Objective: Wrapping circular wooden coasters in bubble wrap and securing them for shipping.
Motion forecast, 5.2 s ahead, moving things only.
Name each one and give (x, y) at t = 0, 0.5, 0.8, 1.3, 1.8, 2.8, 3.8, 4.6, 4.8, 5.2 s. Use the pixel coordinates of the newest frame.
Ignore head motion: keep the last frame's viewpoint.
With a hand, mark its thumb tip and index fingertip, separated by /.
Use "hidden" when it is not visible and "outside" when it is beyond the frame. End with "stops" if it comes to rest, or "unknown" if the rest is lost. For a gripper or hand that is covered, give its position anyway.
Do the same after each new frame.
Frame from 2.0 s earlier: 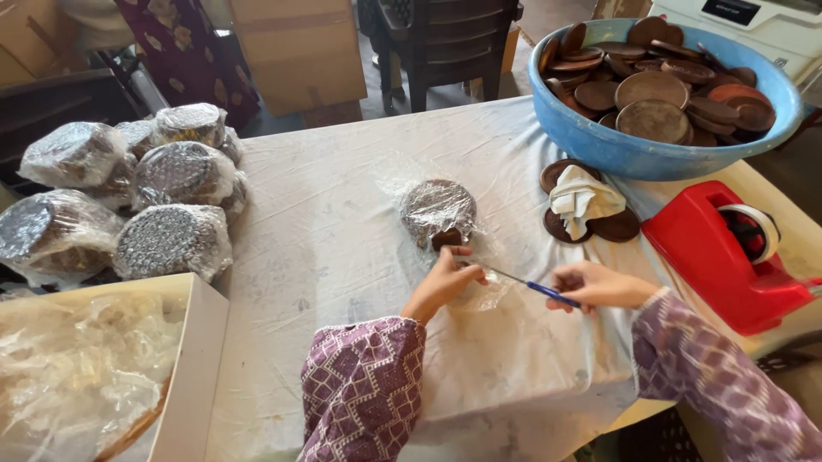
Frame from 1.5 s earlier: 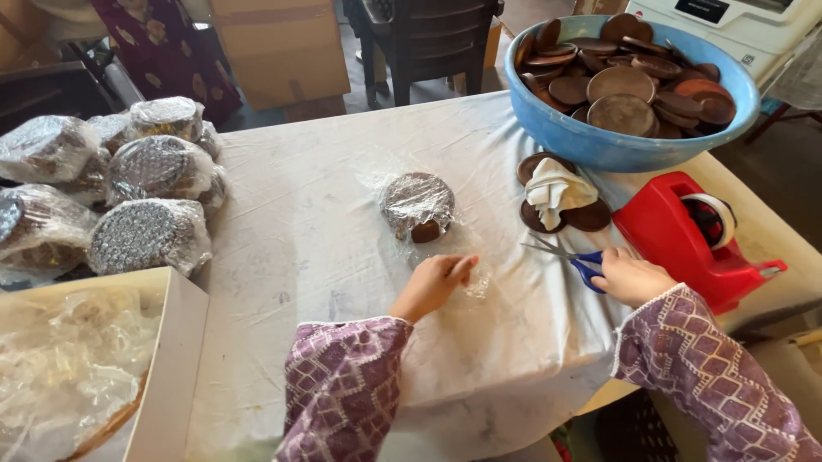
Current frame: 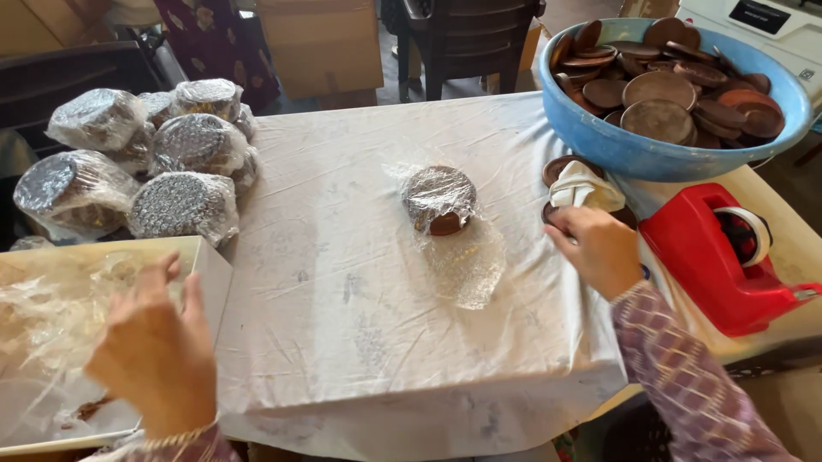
left hand: (191, 280)/(180, 268) (486, 291)/(467, 265) (476, 289)/(465, 287) (482, 297)/(468, 287) (474, 272)/(464, 270) (449, 265)/(438, 246) (450, 243)/(434, 217) (420, 246)/(415, 238) (419, 240)/(414, 233) (418, 237)/(420, 231)
right hand: (548, 230)/(562, 227) (485, 226)/(478, 220) (484, 231)/(473, 222) (481, 249)/(467, 241) (482, 258)/(465, 234) (472, 245)/(463, 229) (465, 237)/(469, 220) (466, 241)/(468, 243) (470, 235)/(470, 242) (463, 257)/(470, 209)

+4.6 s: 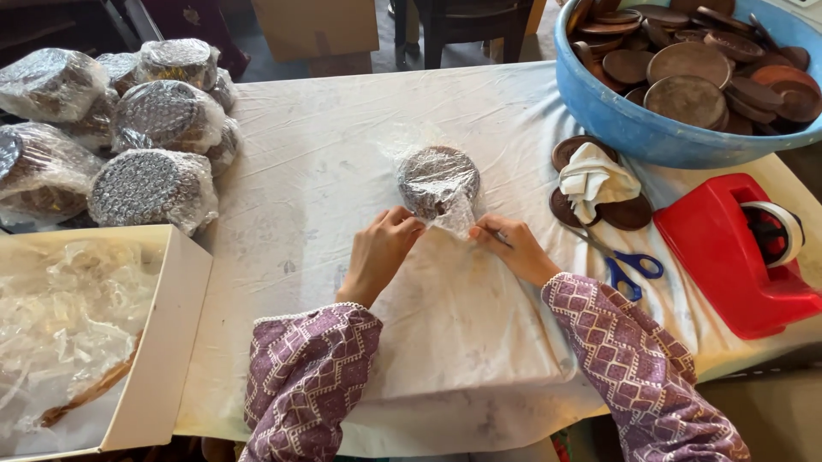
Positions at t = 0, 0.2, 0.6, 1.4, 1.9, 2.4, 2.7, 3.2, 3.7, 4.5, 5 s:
left hand: (423, 237)/(417, 228) (423, 232)/(418, 224) (422, 228)/(425, 221) (435, 226)/(431, 221) (437, 200)/(446, 180) (441, 203)/(445, 187) (462, 229)/(450, 222) (469, 251)/(492, 184) (493, 282)/(480, 222) (450, 203)/(449, 189) (465, 231)/(461, 214)
right hand: (474, 235)/(475, 236) (478, 228)/(477, 234) (470, 252)/(482, 201) (481, 236)/(472, 222) (484, 230)/(479, 218) (487, 230)/(475, 215) (475, 258)/(467, 228) (483, 250)/(480, 242) (483, 234)/(490, 220) (474, 241)/(479, 233) (472, 240)/(480, 226)

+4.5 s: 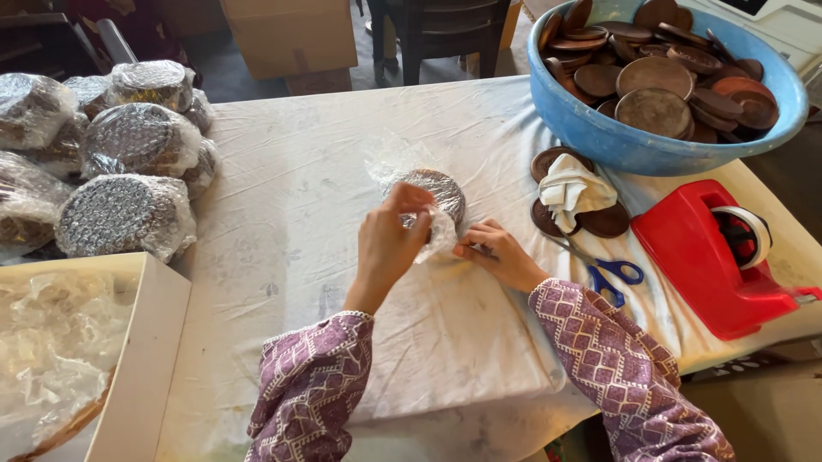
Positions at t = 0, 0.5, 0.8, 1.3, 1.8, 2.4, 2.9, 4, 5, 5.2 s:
left hand: (433, 218)/(432, 204) (449, 244)/(445, 228) (448, 236)/(442, 227) (444, 223)/(433, 218) (437, 216)/(419, 215) (418, 207)/(382, 184) (397, 239)/(393, 236) (416, 226)/(403, 227) (433, 210)/(419, 181) (433, 205)/(424, 191)
right hand: (459, 253)/(464, 245) (457, 253)/(464, 239) (460, 254)/(461, 241) (455, 244)/(466, 208) (442, 222)/(448, 215) stops

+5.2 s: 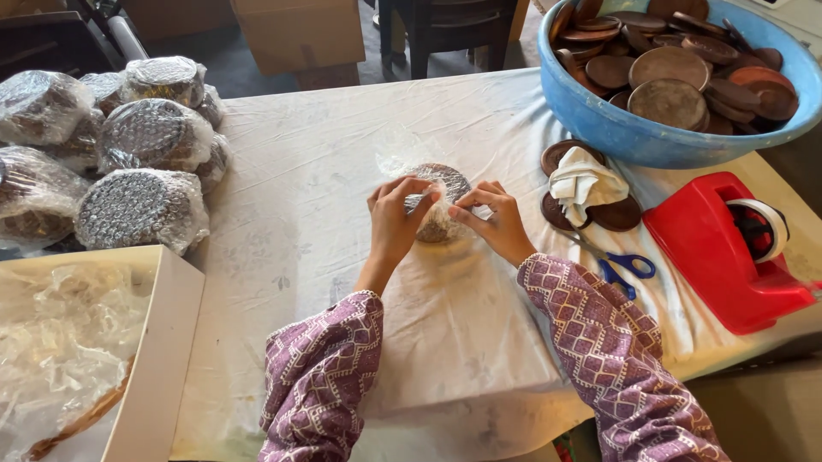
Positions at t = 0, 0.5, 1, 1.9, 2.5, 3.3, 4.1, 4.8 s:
stack of wooden coasters in bubble wrap: (434, 201) (432, 202) (430, 205) (434, 207) (449, 222) (447, 221) stops
left hand: (439, 197)/(430, 184) (447, 192)/(414, 174) (441, 202)/(432, 180) (432, 199)/(376, 181) (444, 203)/(405, 168) (443, 202)/(432, 195) (449, 216)/(442, 213) (445, 213)/(377, 183)
right hand: (451, 212)/(457, 208) (447, 212)/(450, 197) (450, 205)/(450, 196) (443, 205)/(464, 167) (458, 216)/(479, 183) (454, 214)/(456, 210) (452, 220)/(456, 209) (452, 215)/(479, 172)

